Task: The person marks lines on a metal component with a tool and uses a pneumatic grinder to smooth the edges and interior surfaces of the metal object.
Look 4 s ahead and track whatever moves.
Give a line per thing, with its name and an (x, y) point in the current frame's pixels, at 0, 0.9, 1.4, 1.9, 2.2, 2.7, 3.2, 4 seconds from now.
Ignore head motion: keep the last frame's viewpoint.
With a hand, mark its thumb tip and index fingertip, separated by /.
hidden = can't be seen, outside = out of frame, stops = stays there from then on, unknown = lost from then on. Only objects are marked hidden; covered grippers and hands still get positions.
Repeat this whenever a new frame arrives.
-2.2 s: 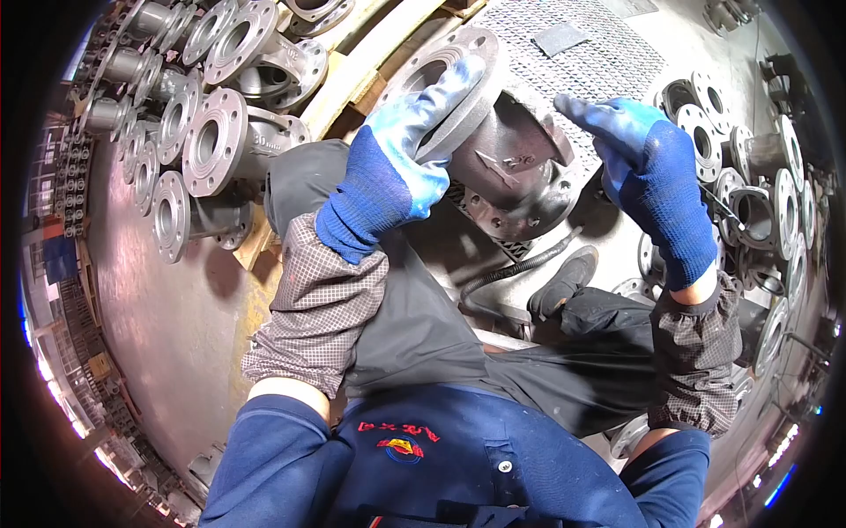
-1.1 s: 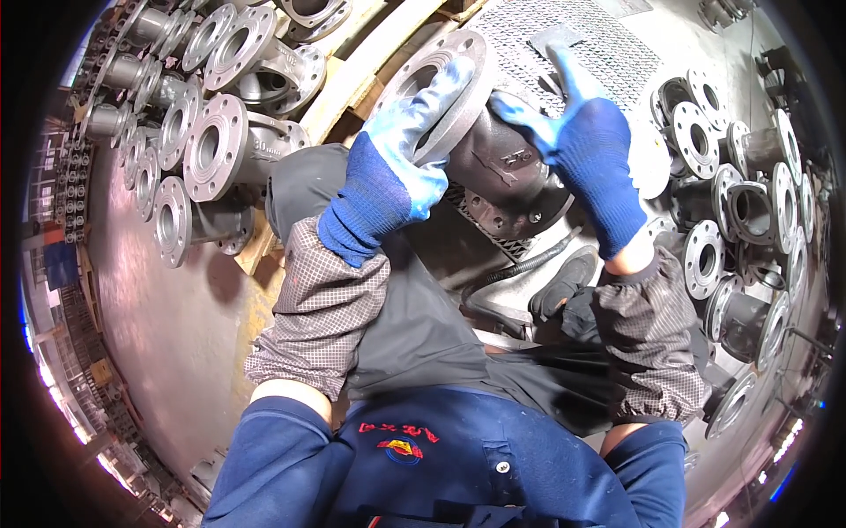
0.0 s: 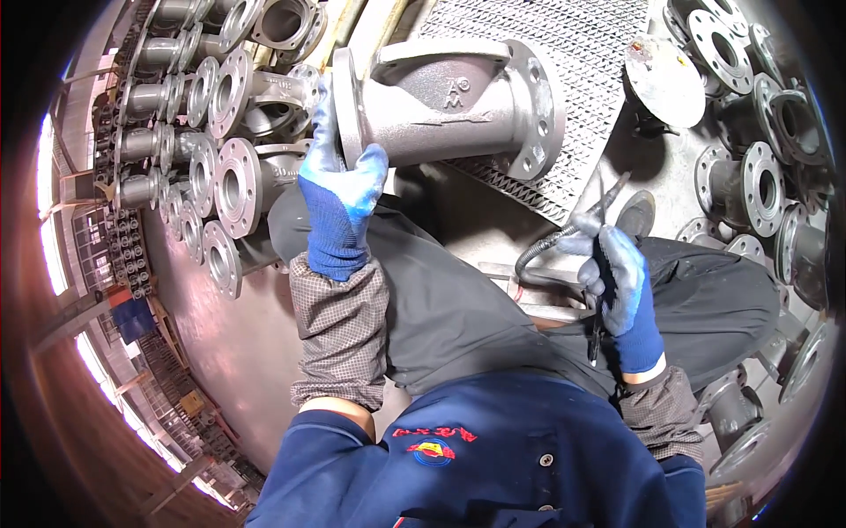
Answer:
thin dark pointed scraper blade: (598, 271) (561, 194) (551, 156) (542, 143) (539, 140) (532, 146) (538, 147) (559, 162)
left hand: (371, 148)/(336, 98) (426, 154)/(354, 77) (414, 152)/(356, 84) stops
right hand: (614, 230)/(581, 224) (566, 135)/(556, 121) (548, 167)/(534, 123) (552, 158)/(529, 116) (550, 154)/(521, 112) (531, 161)/(508, 110) (544, 167)/(521, 117) (557, 160)/(521, 102)

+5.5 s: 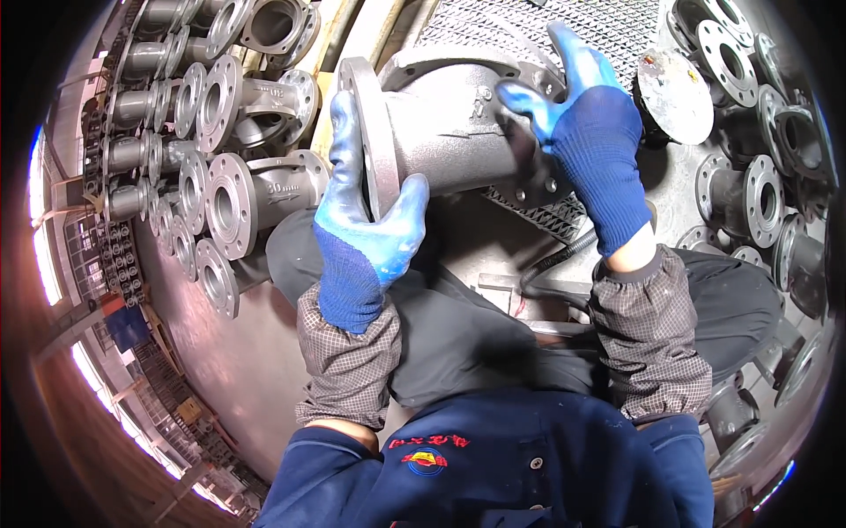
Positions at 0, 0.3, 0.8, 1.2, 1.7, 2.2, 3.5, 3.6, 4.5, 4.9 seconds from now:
gray flanged cast-metal valve body: (452, 129) (451, 129) (452, 129) (468, 110) (470, 152) (460, 155) (457, 154) (457, 154) (455, 154) (467, 142)
thin dark pointed scraper blade: (568, 86) (569, 77) (605, 118) (581, 197) (629, 202) (623, 155) (613, 156) (611, 156) (565, 100) (650, 137)
left hand: (411, 179)/(348, 100) (402, 178)/(345, 102) (397, 174)/(342, 104) (443, 133)/(354, 57) (428, 212)/(364, 127) (453, 228)/(384, 130) (441, 232)/(379, 135) (451, 231)/(381, 134) (427, 225)/(365, 135) (416, 181)/(354, 96)
right hand: (500, 91)/(554, 33) (517, 79)/(562, 27) (575, 100)/(588, 64) (585, 146)/(553, 152) (630, 175)/(611, 154) (590, 148)/(561, 104) (580, 152)/(548, 107) (576, 150)/(547, 107) (502, 98)/(558, 46) (624, 105)/(620, 98)

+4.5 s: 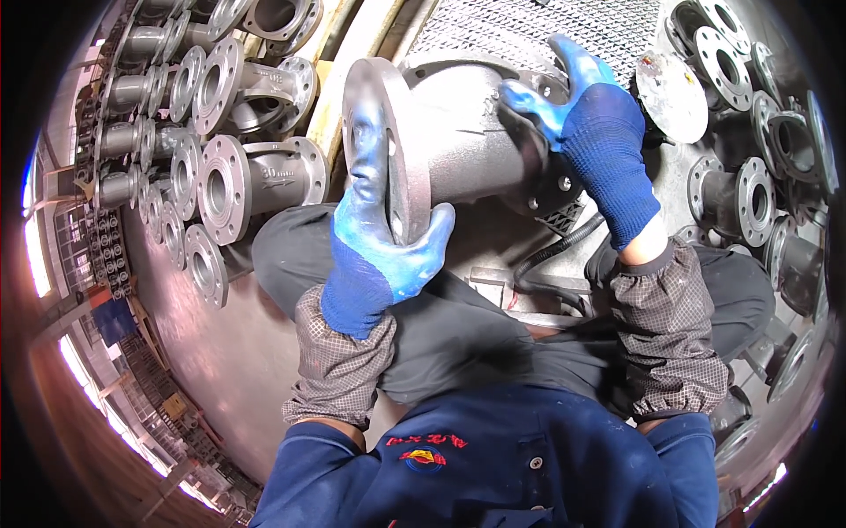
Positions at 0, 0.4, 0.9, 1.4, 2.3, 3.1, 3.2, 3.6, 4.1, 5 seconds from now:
gray flanged cast-metal valve body: (463, 136) (473, 126) (455, 123) (470, 165) (472, 98) (491, 84) (482, 90) (482, 90) (480, 93) (487, 86)
thin dark pointed scraper blade: (568, 92) (649, 133) (587, 185) (613, 179) (602, 162) (620, 297) (634, 275) (686, 169) (680, 164) (612, 152)
left hand: (430, 208)/(373, 113) (421, 162)/(363, 75) (375, 128)/(358, 82) (328, 104)/(372, 82) (397, 76)/(362, 32) (417, 64)/(420, 37) (403, 76)/(405, 48) (399, 56)/(367, 44) (394, 68)/(357, 44) (434, 65)/(378, 34)
right hand: (508, 87)/(563, 41) (625, 100)/(620, 94) (574, 144)/(557, 141) (616, 128)/(581, 127) (598, 123)/(567, 136) (620, 276)/(613, 256) (638, 259)/(633, 236) (681, 166)/(672, 133) (677, 158)/(667, 128) (616, 163)/(599, 116)

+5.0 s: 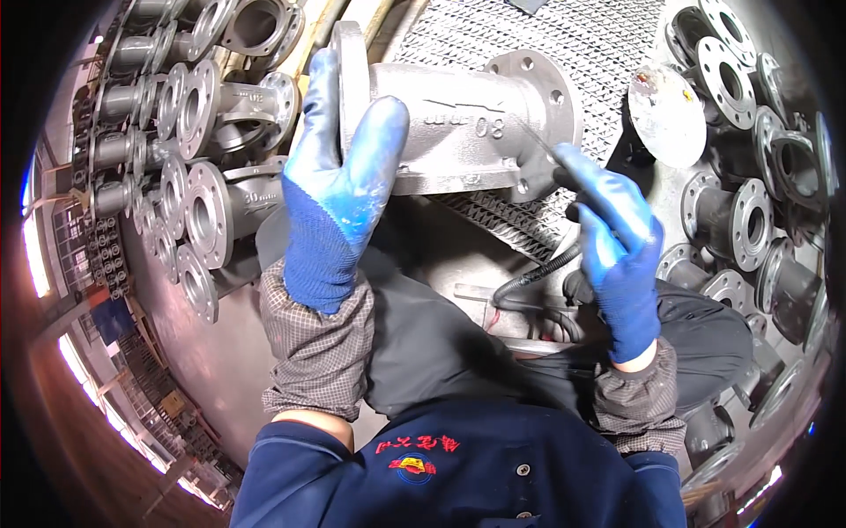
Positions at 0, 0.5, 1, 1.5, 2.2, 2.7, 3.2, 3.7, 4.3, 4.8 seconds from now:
thin dark pointed scraper blade: (588, 195) (560, 195) stops
right hand: (593, 205)/(575, 158) (559, 197)/(537, 152) (557, 194)/(536, 148) stops

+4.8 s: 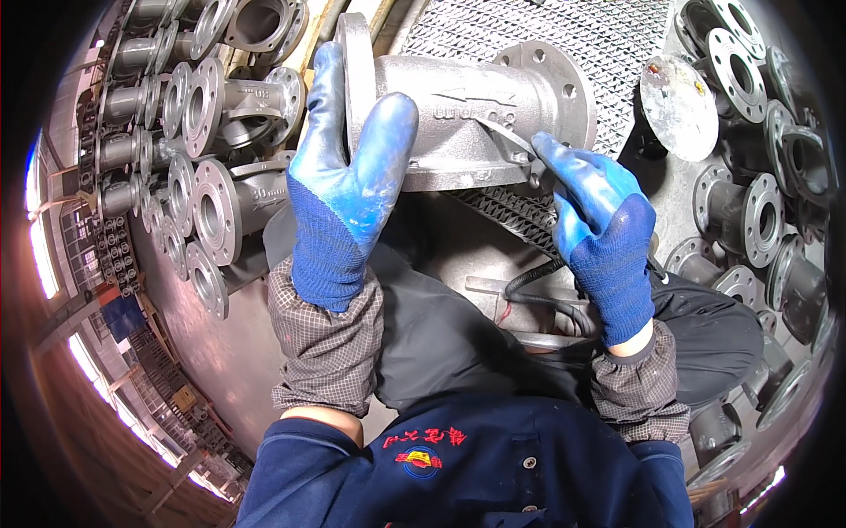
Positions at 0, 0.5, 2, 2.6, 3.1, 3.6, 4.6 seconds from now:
thin dark pointed scraper blade: (572, 187) (570, 186) (569, 181) (569, 183) (576, 184) (702, 190) (568, 161)
left hand: (400, 101)/(339, 55) (402, 102)/(338, 55) (392, 105)/(338, 60) (399, 104)/(341, 57) (398, 106)/(347, 65) (384, 108)/(385, 66) (390, 102)/(383, 60)
right hand: (566, 185)/(547, 142) (566, 183)/(546, 141) (572, 179)/(555, 133) (562, 179)/(548, 134) (566, 167)/(550, 129) (700, 195)/(691, 146) (561, 164)/(545, 129)

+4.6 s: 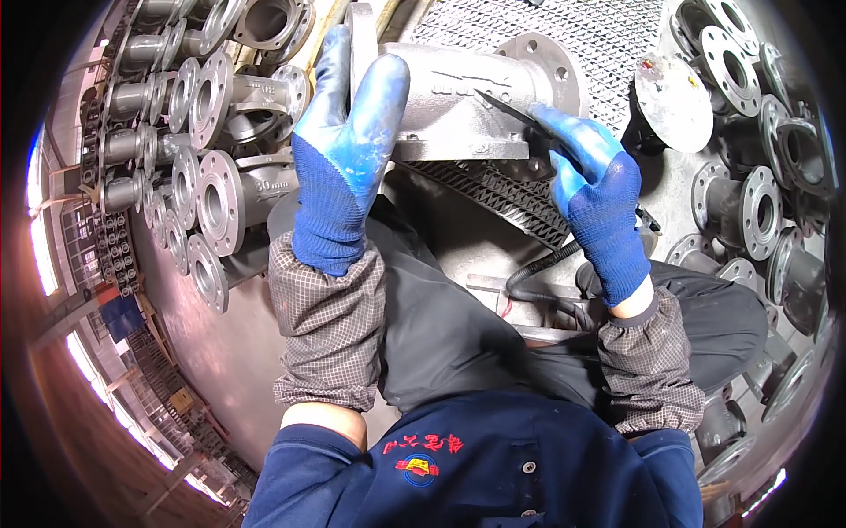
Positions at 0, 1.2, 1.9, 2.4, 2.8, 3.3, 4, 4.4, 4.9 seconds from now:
gray flanged cast-metal valve body: (463, 100) (461, 101) (477, 97) (509, 139) (505, 151) (441, 182) (448, 124) (502, 108) (479, 153)
thin dark pointed scraper blade: (566, 148) (580, 130) (713, 155) (660, 117) (623, 103) (573, 119) (587, 136) (629, 137) (603, 169)
left hand: (395, 89)/(389, 47) (403, 82)/(350, 37) (443, 70)/(382, 16) (510, 212)/(579, 186) (355, 103)/(358, 71) (350, 157)/(351, 133) (374, 27)/outside (377, 63)/(416, 54) (362, 95)/(398, 85)
right hand: (559, 151)/(542, 117) (583, 128)/(572, 88) (701, 100)/(677, 76) (638, 66)/(608, 72) (590, 68)/(588, 81) (534, 89)/(509, 55) (568, 102)/(567, 58) (621, 101)/(603, 84) (583, 151)/(581, 123)

